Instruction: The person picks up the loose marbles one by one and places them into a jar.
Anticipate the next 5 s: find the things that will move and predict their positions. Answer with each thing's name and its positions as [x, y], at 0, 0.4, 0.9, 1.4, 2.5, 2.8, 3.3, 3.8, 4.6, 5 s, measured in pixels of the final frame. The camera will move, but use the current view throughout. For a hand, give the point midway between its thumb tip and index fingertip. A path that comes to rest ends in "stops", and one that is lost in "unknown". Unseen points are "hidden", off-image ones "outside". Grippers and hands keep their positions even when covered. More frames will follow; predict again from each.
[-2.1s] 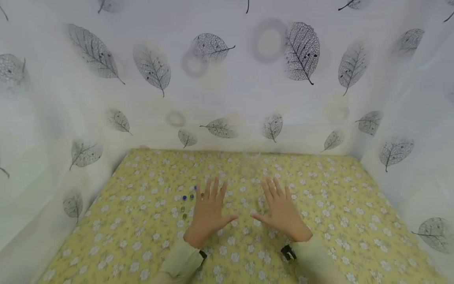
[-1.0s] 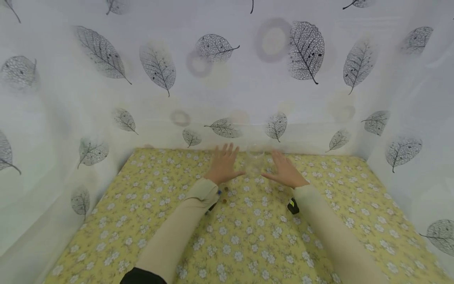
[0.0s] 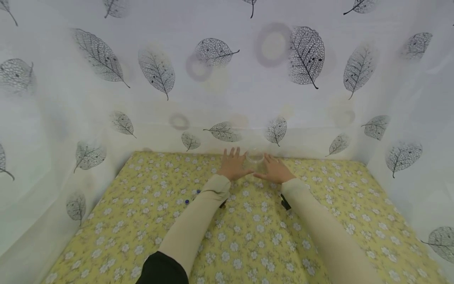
clear glass jar: [255, 165] [256, 165] [264, 174] [271, 188] [279, 211] [278, 212] stops
left hand: [250, 161] [252, 164] [261, 174] [267, 186] [274, 210] [273, 211] [274, 210] [263, 210] [223, 187] [209, 186]
right hand: [258, 165] [258, 166] [267, 177] [273, 189] [280, 212] [280, 212] [279, 211] [282, 208] [280, 211] [281, 212]

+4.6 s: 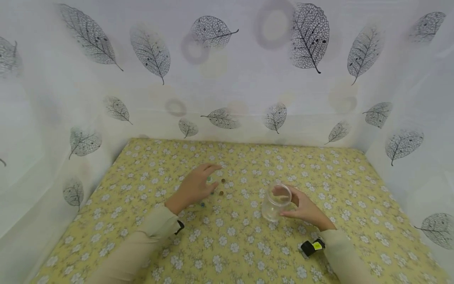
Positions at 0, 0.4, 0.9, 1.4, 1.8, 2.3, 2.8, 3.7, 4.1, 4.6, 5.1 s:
dark blue marble: [185, 189] [185, 189] [185, 189] [185, 189] [185, 189] [185, 188] [185, 188] [220, 184] [236, 186] [263, 186] [277, 191]
left hand: [220, 176] [207, 175] [192, 179] [185, 187] [186, 190] [186, 190] [186, 190] [222, 186] [239, 188] [265, 188] [280, 195]

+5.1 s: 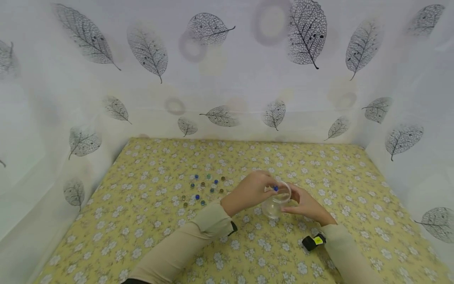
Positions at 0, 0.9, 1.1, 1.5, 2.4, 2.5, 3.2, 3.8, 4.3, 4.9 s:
dark blue marble: [276, 189] [279, 206] stops
clear yellowish marble: [183, 198] [183, 198] [183, 198] [183, 198] [183, 198] [183, 198] [183, 198] [183, 198] [184, 193] [208, 182]
left hand: [279, 192] [261, 190] [243, 190] [210, 189] [185, 197] [184, 198] [185, 199] [185, 200] [185, 195] [208, 184]

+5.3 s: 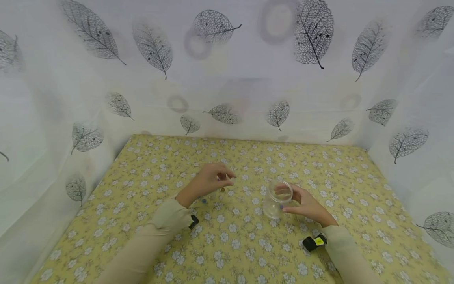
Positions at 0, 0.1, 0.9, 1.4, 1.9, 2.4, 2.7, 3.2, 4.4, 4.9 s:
clear yellowish marble: [233, 180] [238, 179] [271, 184] [275, 183] [276, 183] hidden hidden hidden hidden hidden
left hand: [234, 182] [238, 181] [271, 185] [275, 184] [275, 183] [259, 186] [242, 188] [212, 186] [194, 185] [195, 185]

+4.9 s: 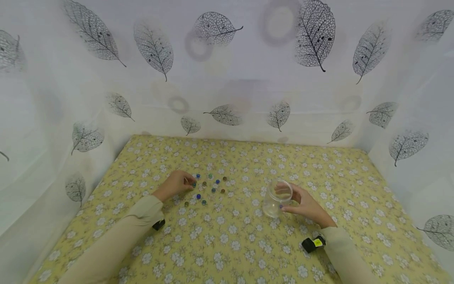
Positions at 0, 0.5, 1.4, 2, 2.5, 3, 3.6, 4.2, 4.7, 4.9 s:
teal blue marble: [194, 185] [194, 185] [194, 184] [198, 179] [217, 181] [238, 181] [261, 182] [274, 186] [271, 213] [271, 213]
left hand: [195, 186] [195, 186] [194, 186] [198, 181] [217, 183] [239, 183] [261, 184] [274, 189] stops

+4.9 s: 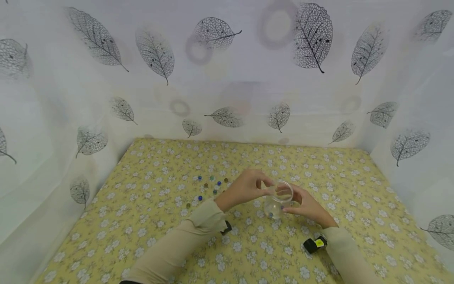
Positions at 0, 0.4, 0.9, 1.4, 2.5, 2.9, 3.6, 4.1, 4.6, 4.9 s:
left hand: [273, 191] [263, 189] [240, 188] [212, 185] [201, 199] stops

